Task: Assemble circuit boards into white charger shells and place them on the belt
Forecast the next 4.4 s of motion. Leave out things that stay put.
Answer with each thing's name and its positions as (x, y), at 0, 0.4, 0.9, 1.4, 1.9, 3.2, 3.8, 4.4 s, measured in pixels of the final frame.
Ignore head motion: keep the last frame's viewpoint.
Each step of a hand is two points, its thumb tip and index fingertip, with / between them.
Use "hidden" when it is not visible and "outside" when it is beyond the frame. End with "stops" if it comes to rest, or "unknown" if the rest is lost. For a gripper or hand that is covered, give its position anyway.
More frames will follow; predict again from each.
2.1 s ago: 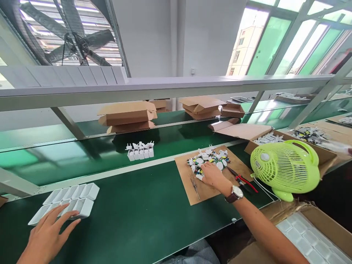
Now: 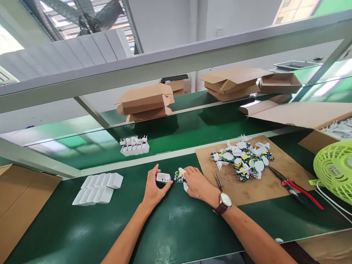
circuit board with white plug cap: (179, 176) (179, 170) (171, 178) (171, 177) (171, 178) (172, 177) (173, 182) (166, 176)
left hand: (168, 180)/(158, 164) (171, 184)/(165, 167) (166, 181)/(164, 168) (167, 183)/(165, 169) (168, 183)/(165, 169) (169, 183)/(165, 170) (170, 186)/(170, 172) (162, 178)/(167, 168)
right hand: (188, 183)/(180, 178) (185, 176)/(179, 163) (181, 183)/(169, 174) (182, 185)/(171, 176) (181, 183)/(170, 173) (182, 183)/(171, 175) (173, 190)/(171, 172) (173, 188)/(165, 181)

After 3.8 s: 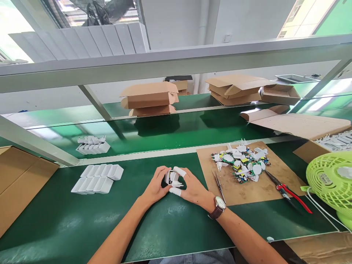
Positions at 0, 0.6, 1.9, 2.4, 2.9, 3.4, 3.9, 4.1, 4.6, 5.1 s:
circuit board with white plug cap: (174, 178) (167, 172) (166, 176) (164, 175) (164, 177) (165, 177) (165, 175) (164, 174) (169, 170) (171, 170)
left hand: (170, 182)/(171, 169) (164, 173)/(168, 165) (162, 171)/(164, 170) (160, 173)/(161, 167) (160, 175)/(162, 168) (160, 175)/(162, 168) (161, 173)/(163, 166) (161, 174)/(161, 165) (175, 186)/(165, 166) (176, 189)/(171, 171)
right hand: (174, 186)/(173, 167) (173, 184)/(167, 177) (175, 182)/(168, 178) (177, 182)/(171, 173) (177, 183)/(172, 176) (177, 184)/(171, 177) (175, 182)/(169, 175) (175, 182)/(168, 177) (173, 177)/(169, 177) (174, 179)/(168, 177)

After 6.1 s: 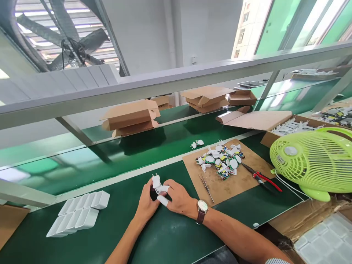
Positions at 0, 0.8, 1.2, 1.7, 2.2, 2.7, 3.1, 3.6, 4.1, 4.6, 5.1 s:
white charger shell: (158, 188) (177, 168) stops
circuit board with white plug cap: (156, 180) (175, 159) stops
white charger shell: (102, 199) (102, 199) (102, 199) (150, 189) stops
circuit board with white plug cap: (197, 144) (197, 144) (197, 144) (197, 144) (197, 144) (174, 153) (173, 148) (171, 196) (171, 196) (171, 196) (171, 193)
left hand: (160, 192)/(154, 178) (164, 181)/(158, 168) (105, 195)/(102, 195) (151, 189)/(151, 193) (156, 197)/(155, 188) (156, 196)/(156, 187) (154, 196)/(154, 187) stops
right hand: (161, 197)/(159, 193) (158, 213)/(160, 212) (158, 217)/(161, 217) (177, 170)/(170, 166) unknown

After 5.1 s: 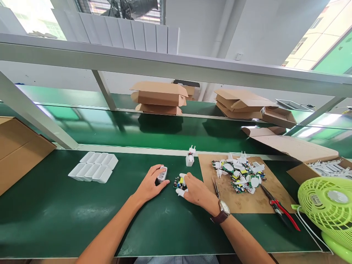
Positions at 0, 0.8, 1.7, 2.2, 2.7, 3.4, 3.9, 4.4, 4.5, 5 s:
circuit board with white plug cap: (180, 183) (178, 175) (175, 176) stops
right hand: (183, 188)/(181, 179) (182, 181)/(178, 168) (181, 185)/(176, 177) stops

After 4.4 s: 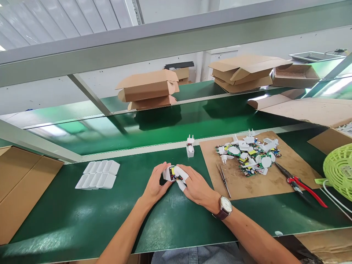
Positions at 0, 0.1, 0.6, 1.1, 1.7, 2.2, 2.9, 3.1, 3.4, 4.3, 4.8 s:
white charger shell: (167, 173) (167, 173) (167, 173) (167, 173) (167, 174) (174, 175) (171, 175) stops
circuit board with white plug cap: (174, 172) (174, 173) (174, 172) (174, 172) (174, 173) (170, 171) (165, 171) (167, 171) (169, 170) (166, 177) (164, 176)
left hand: (171, 178)/(168, 164) (171, 178)/(169, 164) (171, 177)/(168, 164) (171, 177)/(168, 164) (172, 178)/(168, 164) (169, 177)/(167, 161) (168, 176)/(158, 158) (168, 176)/(159, 158) (172, 182)/(156, 159) (169, 178)/(162, 163) (169, 178)/(163, 163)
right hand: (183, 179)/(175, 170) (183, 179)/(174, 170) (184, 179)/(175, 170) (184, 179)/(175, 170) (182, 179)/(174, 168) (182, 175)/(175, 169) (176, 178)/(166, 171) (179, 180)/(168, 177) (181, 179)/(170, 175) stops

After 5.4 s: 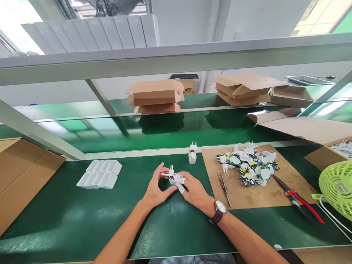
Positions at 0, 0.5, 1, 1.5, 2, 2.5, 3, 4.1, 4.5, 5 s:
white charger shell: (174, 180) (176, 179) (176, 181) (176, 182) (176, 181) (176, 182) (171, 173) (187, 158) stops
circuit board with white plug cap: (171, 175) (173, 170) (175, 169) (176, 168) (176, 169) (177, 169) (167, 166) (186, 148) stops
white charger shell: (109, 181) (109, 181) (109, 181) (109, 181) (109, 181) (109, 181) (109, 181) (101, 185) (152, 169) (163, 172)
left hand: (175, 186)/(163, 163) (174, 186)/(168, 169) (174, 186)/(168, 169) (173, 186)/(169, 169) (173, 186)/(170, 169) (174, 187)/(171, 169) (172, 176)/(164, 161) (108, 183)/(105, 181) (154, 174)/(150, 176) (165, 178)/(162, 167)
right hand: (180, 184)/(174, 179) (179, 177)/(175, 178) (178, 178)/(175, 177) (177, 180)/(175, 178) (177, 180)/(175, 179) (177, 179)/(175, 178) (185, 179)/(180, 170) (182, 193)/(172, 194) (183, 187)/(175, 184) (240, 167)/(231, 164)

